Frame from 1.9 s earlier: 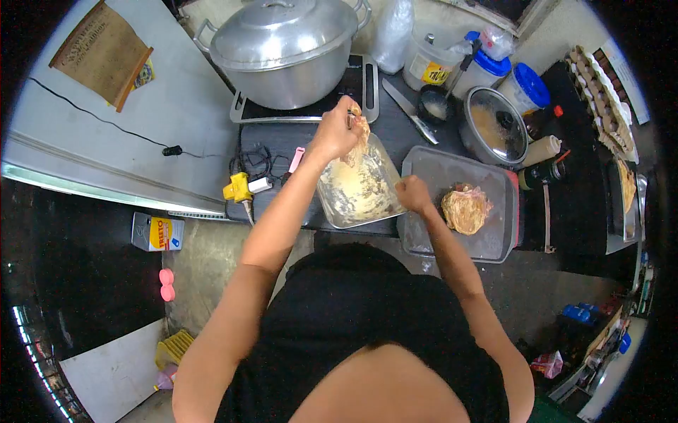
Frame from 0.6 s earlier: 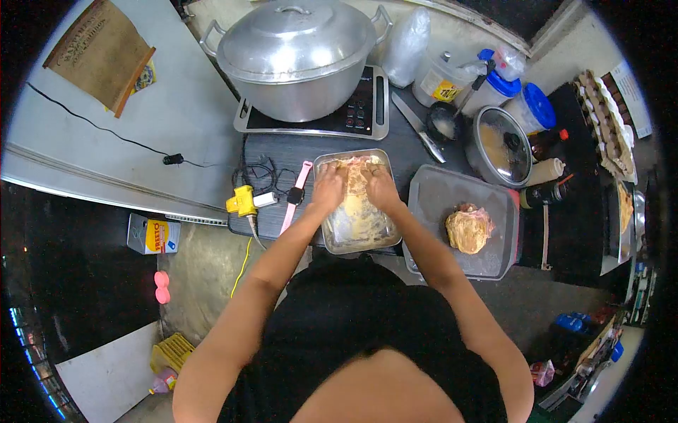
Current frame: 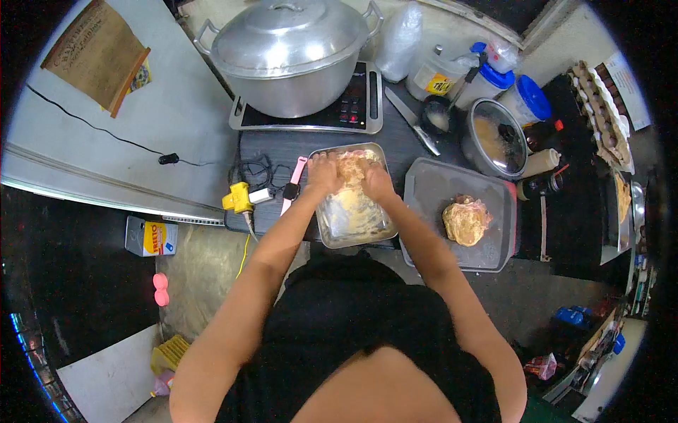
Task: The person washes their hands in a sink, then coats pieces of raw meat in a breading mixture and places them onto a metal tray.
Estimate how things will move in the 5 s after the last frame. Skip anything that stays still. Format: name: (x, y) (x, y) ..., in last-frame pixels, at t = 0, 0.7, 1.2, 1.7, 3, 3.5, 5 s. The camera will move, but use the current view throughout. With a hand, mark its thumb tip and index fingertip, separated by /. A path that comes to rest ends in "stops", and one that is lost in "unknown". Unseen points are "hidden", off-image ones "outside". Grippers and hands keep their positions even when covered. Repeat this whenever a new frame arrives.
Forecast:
breaded raw meat slice: (351, 170) (364, 164) (355, 169) (349, 180) (341, 195) (346, 192) (347, 186)
left hand: (340, 178)/(332, 159) (359, 161)/(359, 149) (353, 162)/(352, 155) (338, 202)/(339, 191) (307, 165)/(308, 155) (302, 170)/(306, 159) (339, 217)/(334, 197)
right hand: (363, 179)/(363, 166) (377, 212)/(377, 193) (367, 185)/(361, 167) (356, 200)/(354, 189) (319, 171)/(319, 165) (338, 175)/(338, 173) (359, 199)/(357, 178)

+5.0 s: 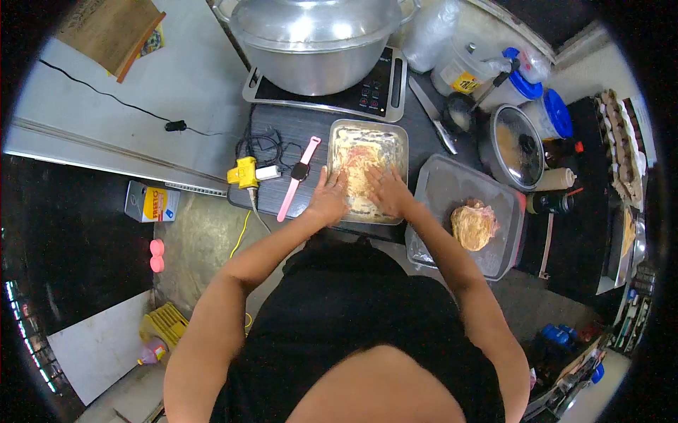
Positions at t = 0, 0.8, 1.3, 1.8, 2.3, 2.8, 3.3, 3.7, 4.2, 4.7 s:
breaded raw meat slice: (359, 172) (366, 176) (363, 160) (359, 131) (357, 123) (360, 122) (364, 118) (360, 137) (384, 162) (375, 168)
left hand: (347, 203)/(344, 182) (358, 159)/(357, 151) (360, 149)/(360, 143) (357, 122)/(355, 119) (355, 115)/(354, 110) (360, 115)/(357, 110) (361, 111)/(359, 106) (359, 129)/(357, 124) (380, 148)/(382, 145) (363, 155)/(361, 149)
right hand: (370, 188)/(370, 166) (387, 175)/(384, 158) (381, 176)/(377, 162) (362, 184)/(359, 172) (377, 163)/(376, 152) (352, 200)/(343, 190) (335, 181)/(335, 176) (351, 220)/(352, 212) (376, 213)/(374, 210) (368, 185)/(365, 169)

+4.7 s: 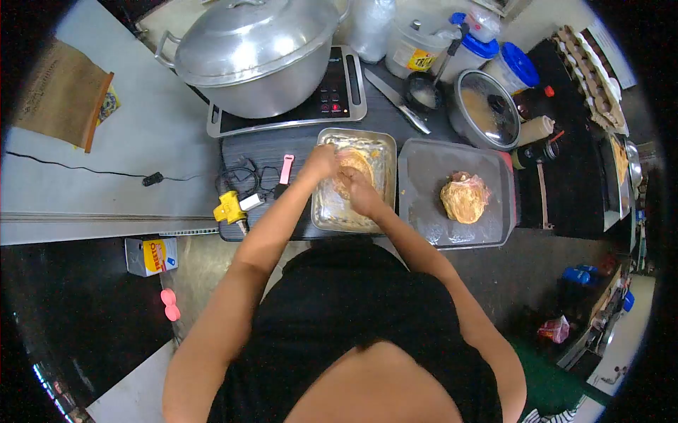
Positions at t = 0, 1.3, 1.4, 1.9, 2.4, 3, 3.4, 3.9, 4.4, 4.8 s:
breaded raw meat slice: (353, 169) (355, 174) (354, 173) (354, 174) (360, 174) (362, 174) (357, 176) (385, 183) (482, 200) (484, 206)
left hand: (338, 160)/(334, 154) (338, 161)/(342, 137) (337, 159)/(337, 140) (344, 165)/(349, 156) (350, 173)/(354, 155) (355, 178)/(358, 153) (344, 164)/(342, 152) (374, 168)/(379, 162) (486, 190)/(485, 187) (483, 188)/(491, 175)
right hand: (350, 188)/(343, 173) (372, 187)/(367, 172) (368, 176)/(366, 165) (364, 177)/(361, 170) (378, 193)/(372, 186) (477, 197)/(487, 185) (479, 197)/(487, 187) (448, 207)/(457, 187) (468, 208)/(472, 200) (482, 221)/(495, 214)

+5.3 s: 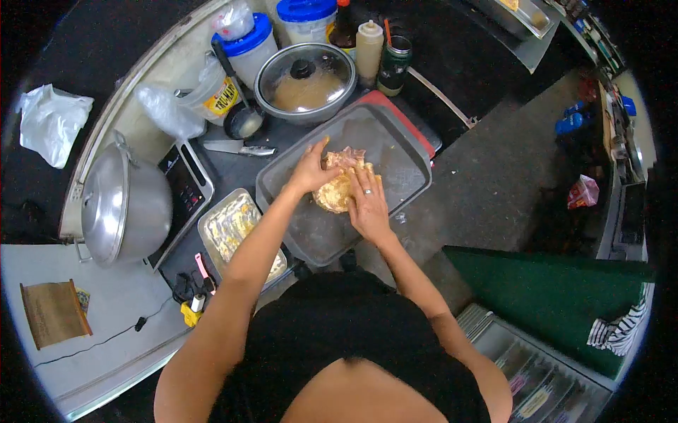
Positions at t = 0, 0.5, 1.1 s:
breaded raw meat slice: (338, 186) (334, 181) (323, 189)
left hand: (337, 171)/(325, 140) (335, 197)/(332, 166) (229, 242)/(227, 226)
right hand: (354, 200)/(355, 173) (351, 194)/(346, 164) (288, 206)/(276, 195)

